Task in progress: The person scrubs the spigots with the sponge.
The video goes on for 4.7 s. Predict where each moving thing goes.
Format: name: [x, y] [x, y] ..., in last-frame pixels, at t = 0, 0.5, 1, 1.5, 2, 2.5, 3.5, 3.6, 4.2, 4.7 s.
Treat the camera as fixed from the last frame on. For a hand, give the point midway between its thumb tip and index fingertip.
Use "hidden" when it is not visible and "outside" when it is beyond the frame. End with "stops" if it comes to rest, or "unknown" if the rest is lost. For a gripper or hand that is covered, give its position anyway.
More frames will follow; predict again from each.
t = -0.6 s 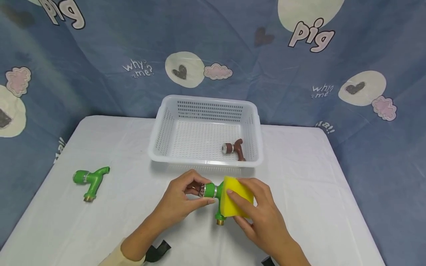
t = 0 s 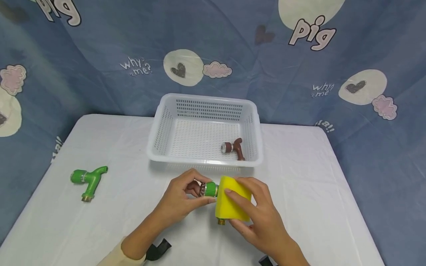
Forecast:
yellow sponge: [232, 198] [245, 191] [224, 193] [237, 190] [229, 193] [224, 190] [233, 209] [236, 208] [250, 204] [251, 208]
green spigot: [212, 191] [220, 195] [218, 218] [218, 195] [211, 200] [210, 217] [223, 191] [223, 189] [211, 142] [216, 143]
left hand: [206, 192] [206, 192] [208, 191] [211, 191] [212, 187] [212, 185] [210, 187] [208, 186] [194, 142] [200, 142]
right hand: [222, 202] [231, 196] [214, 196] [224, 194] [217, 197] [212, 194] [227, 209] [230, 209] [244, 206] [242, 208]

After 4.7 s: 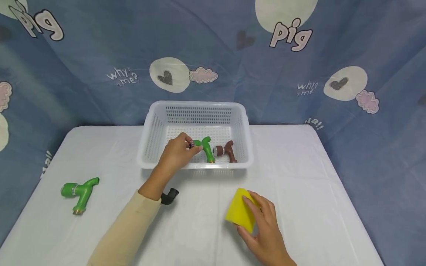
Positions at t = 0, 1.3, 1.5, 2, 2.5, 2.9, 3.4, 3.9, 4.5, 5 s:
yellow sponge: [242, 209] [240, 208] [239, 208] [234, 208] [235, 208] [236, 208] [237, 208] [237, 206] [208, 207] [222, 196]
green spigot: [205, 147] [199, 151] stops
green spigot: [82, 191] [82, 191] [82, 191] [82, 191] [83, 190] [83, 190] [91, 192] [119, 188] [191, 198] [201, 203]
left hand: [190, 146] [184, 149] [183, 148] [163, 135] [78, 158] [62, 187] [72, 193] [108, 193] [176, 200] [185, 203]

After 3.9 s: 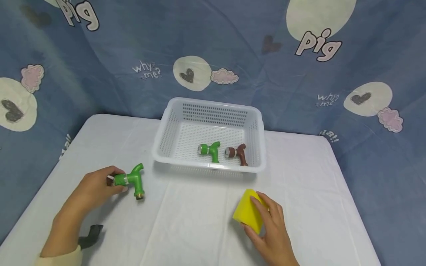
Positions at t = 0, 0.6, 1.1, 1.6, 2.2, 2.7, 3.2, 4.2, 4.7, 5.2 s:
yellow sponge: [249, 211] [222, 208] [236, 199] [225, 207] [241, 198] [226, 210] [242, 202] [253, 197] [231, 208] [244, 204]
green spigot: [132, 180] [203, 197] [213, 203] [206, 200] [217, 204] [209, 200] [218, 204] [217, 200] [212, 194] [211, 192]
left hand: [121, 183] [188, 197] [197, 202] [201, 201] [203, 202] [204, 200] [203, 201] [203, 197] [201, 197] [195, 195]
right hand: [240, 209] [212, 213] [223, 203] [213, 212] [228, 202] [214, 214] [230, 204] [243, 197] [224, 212] [233, 208]

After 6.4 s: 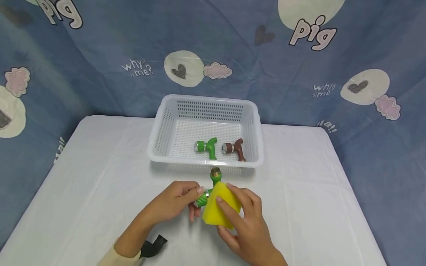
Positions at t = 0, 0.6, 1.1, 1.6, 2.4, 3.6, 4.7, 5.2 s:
yellow sponge: [222, 205] [219, 212] [227, 217] [226, 209] [228, 202] [249, 194] [238, 208] [248, 199]
green spigot: [210, 191] [211, 189] [213, 191] [213, 190] [215, 188] [214, 189] [216, 205] [218, 205]
left hand: [196, 197] [196, 196] [195, 195] [195, 195] [199, 196] [201, 201] [203, 204] [204, 202]
right hand: [212, 211] [211, 216] [218, 219] [217, 211] [217, 204] [238, 194] [227, 213] [235, 202]

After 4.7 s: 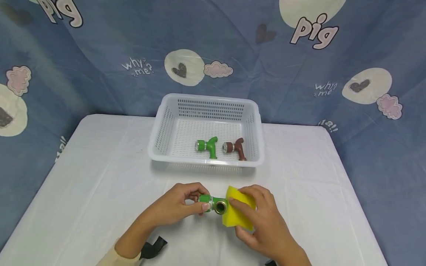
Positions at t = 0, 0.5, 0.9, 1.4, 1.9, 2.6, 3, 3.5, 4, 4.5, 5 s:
yellow sponge: [238, 208] [248, 199] [232, 206] [239, 199] [248, 193] [252, 192] [240, 201] [255, 199] [251, 198] [246, 199] [254, 199]
green spigot: [216, 204] [218, 204] [216, 198] [218, 195] [217, 199] [217, 199] [216, 208] [223, 206] stops
left hand: [203, 203] [204, 202] [205, 200] [206, 196] [205, 198] [207, 202] [211, 208] stops
right hand: [228, 212] [235, 201] [220, 207] [226, 203] [234, 199] [238, 197] [227, 205] [240, 201] [237, 202] [234, 200] [241, 199]

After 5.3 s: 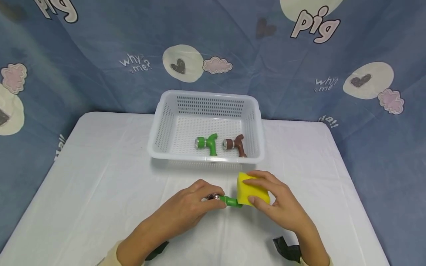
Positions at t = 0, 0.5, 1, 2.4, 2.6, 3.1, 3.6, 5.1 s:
yellow sponge: [252, 189] [257, 187] [232, 201] [234, 196] [225, 192] [237, 191] [238, 196] [248, 191]
green spigot: [227, 200] [223, 200] [214, 194] [214, 189] [207, 189] [213, 195] [214, 199] [221, 196]
left hand: [212, 206] [210, 202] [206, 193] [204, 182] [202, 181] [208, 189] [209, 194] [207, 194]
right hand: [239, 190] [246, 186] [225, 203] [225, 200] [217, 198] [226, 197] [227, 201] [235, 196]

